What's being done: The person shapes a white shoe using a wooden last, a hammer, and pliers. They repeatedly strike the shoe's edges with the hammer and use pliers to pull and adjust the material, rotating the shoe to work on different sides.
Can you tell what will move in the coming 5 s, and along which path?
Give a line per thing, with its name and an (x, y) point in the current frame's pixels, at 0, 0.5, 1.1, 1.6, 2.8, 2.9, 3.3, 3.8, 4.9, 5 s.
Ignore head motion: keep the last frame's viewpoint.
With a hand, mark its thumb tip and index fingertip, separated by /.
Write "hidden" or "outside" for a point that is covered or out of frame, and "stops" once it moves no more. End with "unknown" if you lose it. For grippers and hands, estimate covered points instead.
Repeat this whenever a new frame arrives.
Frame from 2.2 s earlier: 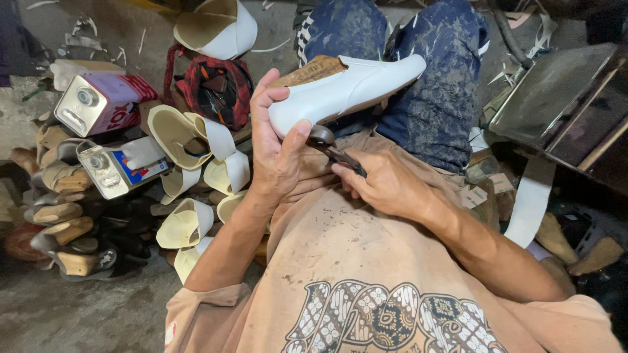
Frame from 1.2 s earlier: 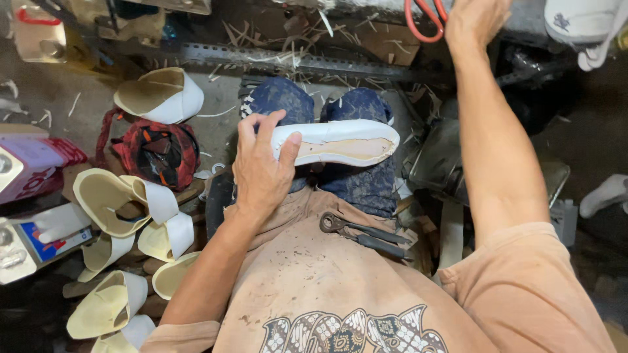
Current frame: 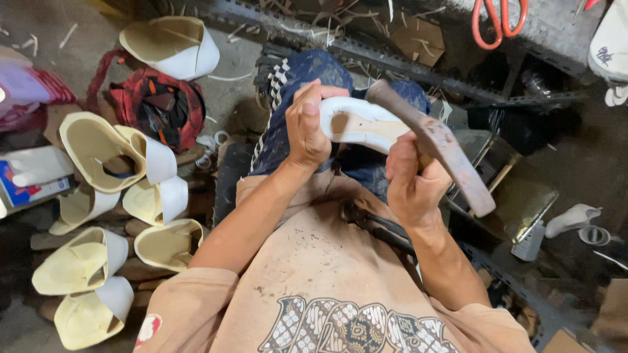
white shoe on wooden last: (371, 125) (362, 122) (358, 125) (358, 125) (373, 124) (373, 125) (367, 122) (369, 125) (348, 141) (341, 149)
hammer with wooden handle: (432, 142) (397, 143) (379, 122) (410, 109) (498, 151) (497, 161) (453, 148) (460, 141) (447, 143) (444, 146)
left hand: (305, 104)/(346, 95) (300, 104)/(340, 95) (300, 101)/(338, 96) (297, 98)/(339, 95) (395, 139)/(386, 102) (398, 141)/(389, 103) (396, 135)/(385, 101) (392, 137)/(381, 103) (363, 154)/(353, 117) (353, 157)/(342, 122)
right hand: (394, 137)/(383, 145) (348, 133)/(346, 115) (367, 126)/(363, 125) (379, 121)/(374, 148) (469, 164)/(456, 173) (453, 167)/(447, 157) (426, 150)/(426, 133) (429, 144)/(433, 123) (417, 148)/(407, 181) (419, 148)/(401, 181)

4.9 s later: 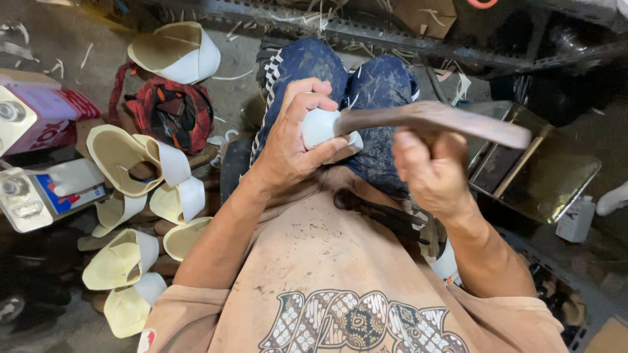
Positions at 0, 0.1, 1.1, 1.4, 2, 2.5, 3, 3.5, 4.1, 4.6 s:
white shoe on wooden last: (329, 132) (323, 142) (298, 135) (288, 135) (334, 132) (345, 117) (355, 110) (357, 122) (363, 115) (369, 114)
hammer with wooden handle: (432, 123) (430, 126) (358, 158) (341, 156) (450, 131) (337, 180) (418, 168) (470, 100) (444, 109) (431, 147)
left hand: (345, 144)/(331, 108) (335, 149)/(320, 114) (274, 152)/(270, 113) (272, 152)/(269, 111) (297, 148)/(285, 112) (310, 146)/(281, 90) (342, 142)/(338, 97) (356, 144)/(351, 117) (362, 137)/(352, 112) (360, 122)/(349, 100)
right hand: (400, 132)/(396, 167) (402, 132)/(389, 168) (335, 154)/(341, 144) (311, 153)/(315, 151) (424, 140)/(417, 145) (323, 169)/(330, 162) (394, 172)/(394, 166) (423, 107)/(428, 117) (409, 122)/(423, 134) (397, 147)/(407, 151)

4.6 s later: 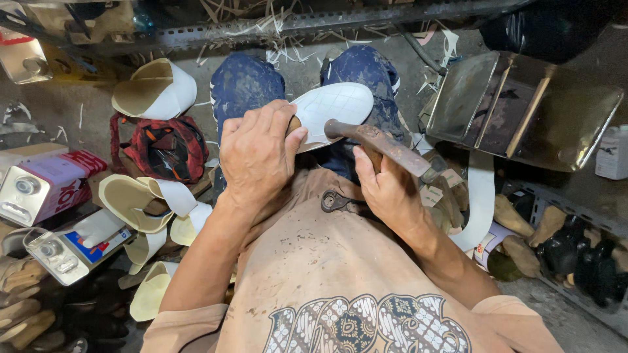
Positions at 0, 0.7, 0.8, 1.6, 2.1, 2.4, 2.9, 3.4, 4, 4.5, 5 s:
white shoe on wooden last: (316, 118) (315, 120) (312, 119) (296, 118) (291, 128) (288, 125) (288, 125) (287, 120) (276, 121) (315, 153) (322, 152)
hammer with wooden handle: (377, 143) (393, 128) (409, 131) outside outside outside outside outside outside outside (415, 72)
left hand: (308, 129)/(294, 107) (312, 131)/(296, 110) (313, 133)/(296, 110) (302, 140)/(298, 116) (240, 112)/(299, 88) (233, 115)/(297, 90) (231, 117)/(295, 88) (232, 112)/(293, 87) (207, 131)/(243, 74) (307, 172)/(289, 98) (318, 151)/(316, 121)
right hand: (353, 144)/(369, 143) (381, 129)/(384, 114) (386, 127)/(388, 115) outside (356, 39)/(358, 21) (370, 29)/(368, 22) (372, 31)/(368, 27) (358, 96)/(346, 91) (358, 138)/(340, 119) outside (419, 64)/(427, 34)

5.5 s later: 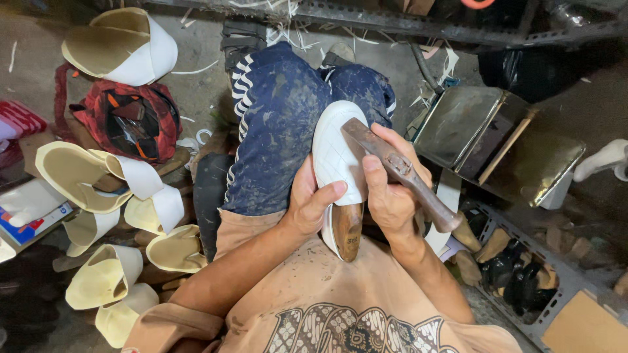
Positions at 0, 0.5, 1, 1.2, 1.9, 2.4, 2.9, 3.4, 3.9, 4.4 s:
white shoe on wooden last: (341, 176) (283, 161) (249, 117) (261, 121) (314, 86) (325, 100) (326, 108) (329, 98) (325, 96) (320, 101)
hammer with wooden handle: (397, 169) (500, 116) outside outside (475, 70) (412, 185) (421, 185) (384, 196) (413, 195) (452, 200)
left hand: (345, 187)/(339, 147) (192, 149)/(299, 121) (196, 119)/(258, 77) (209, 125)/(270, 79) (288, 88)/(318, 63) (295, 87)/(305, 58) (303, 95)/(311, 64) (305, 93)/(313, 59) (304, 91)/(311, 60) (296, 100)/(318, 69)
right hand: (373, 150)/(380, 122) (492, 75)/(473, 93) outside outside outside (404, 188)/(407, 167) (403, 186)/(407, 165) (377, 195)/(372, 175) (396, 192)/(403, 172) (432, 194)/(428, 182)

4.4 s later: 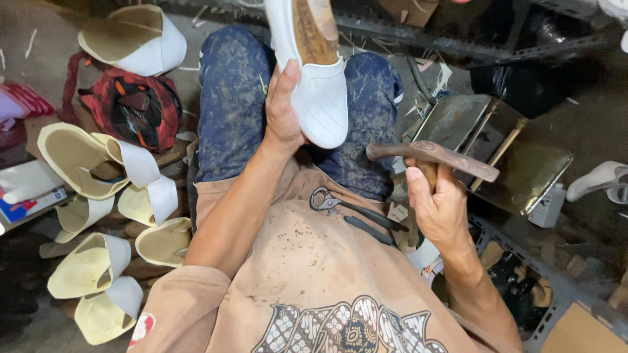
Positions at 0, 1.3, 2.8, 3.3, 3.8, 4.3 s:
white shoe on wooden last: (312, 69) (325, 115) (277, 92) (286, 98) (286, 100) (270, 101)
hammer with wooden handle: (430, 159) (450, 148) hidden outside stops
left hand: (289, 63)/(312, 39) (336, 136)/(332, 98) (257, 86)/(288, 52) (247, 76)/(300, 64) (246, 79)/(300, 67) (238, 85)/(253, 63)
right hand: (415, 169)/(413, 160) (434, 153)/(441, 130) unknown

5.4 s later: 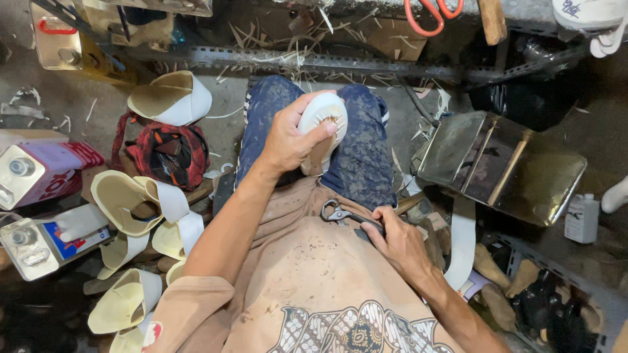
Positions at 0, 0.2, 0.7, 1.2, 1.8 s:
white shoe on wooden last: (321, 132) (281, 110) (219, 104) (232, 98) (236, 97)
black-handled pliers: (355, 219) (377, 211) (313, 184) (318, 178) (319, 179)
left hand: (333, 126)/(332, 97) (285, 107)/(266, 57) (222, 93)/(188, 47) (240, 93)/(211, 45) (237, 87)/(207, 45)
right hand: (368, 225)/(377, 218) (378, 224)/(371, 218) (310, 194)/(298, 189) (314, 183)/(305, 186) (310, 182)/(299, 179)

